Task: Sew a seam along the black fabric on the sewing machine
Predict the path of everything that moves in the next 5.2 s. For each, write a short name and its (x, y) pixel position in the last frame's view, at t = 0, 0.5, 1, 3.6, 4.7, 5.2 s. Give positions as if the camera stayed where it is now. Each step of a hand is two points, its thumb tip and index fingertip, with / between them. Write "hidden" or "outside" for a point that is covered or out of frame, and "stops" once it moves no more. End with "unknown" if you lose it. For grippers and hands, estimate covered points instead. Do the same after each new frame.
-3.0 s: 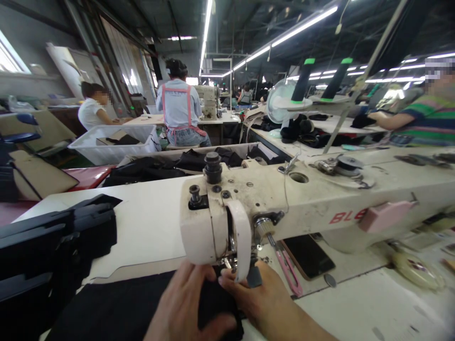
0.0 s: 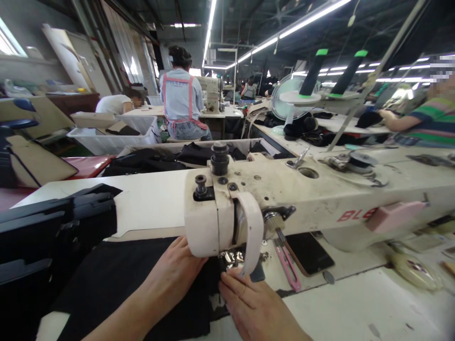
black fabric piece with beige backing: (135, 279) (137, 266) (209, 322) (186, 281) (178, 239) (151, 290)
left hand: (212, 258)/(212, 242) (204, 236)/(202, 222) (185, 294)/(188, 275) outside/(212, 329) (194, 256)/(199, 260) outside/(221, 313)
right hand: (231, 296)/(217, 288) (239, 301)/(219, 275) (234, 328)/(234, 331) (229, 330)/(221, 319) (244, 325)/(226, 291) (233, 336)/(212, 318)

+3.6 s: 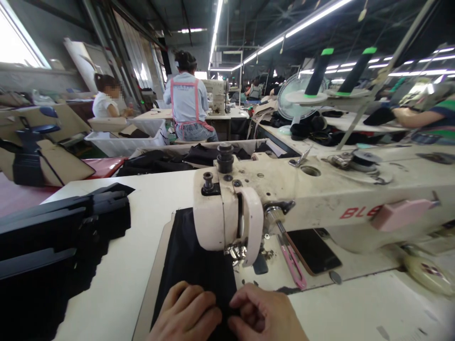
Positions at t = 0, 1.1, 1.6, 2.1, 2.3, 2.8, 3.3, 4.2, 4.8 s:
black fabric piece with beige backing: (193, 275) (185, 235) (162, 280) (163, 280) (161, 277) (158, 274) (153, 277) (153, 275) (149, 283)
left hand: (222, 340)/(218, 320) (200, 250)/(205, 255) outside/(226, 306) outside/(233, 298) (224, 268)/(235, 268) (224, 265)/(224, 273) (224, 255)/(222, 265) (223, 243)/(227, 244) (199, 296)/(220, 270)
right hand: (234, 322)/(227, 312) (248, 317)/(231, 285) (237, 322)/(218, 308) (228, 289)/(229, 292) (232, 284)/(230, 288) (237, 294)/(231, 283) (244, 310)/(222, 281) (240, 289)/(224, 271) (255, 318)/(235, 308)

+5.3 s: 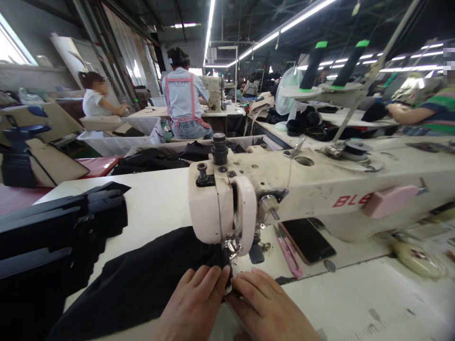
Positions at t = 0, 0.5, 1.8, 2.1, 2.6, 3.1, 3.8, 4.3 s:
black fabric piece with beige backing: (146, 278) (150, 265) (153, 264) (153, 265) (150, 265) (149, 261) (152, 256) (149, 253)
right hand: (227, 332)/(225, 296) (249, 300)/(226, 268) (235, 287)/(230, 278) (235, 289)/(229, 278) (243, 292)/(229, 273) (250, 286)/(235, 279) (253, 281)/(233, 269) (248, 282)/(233, 274)

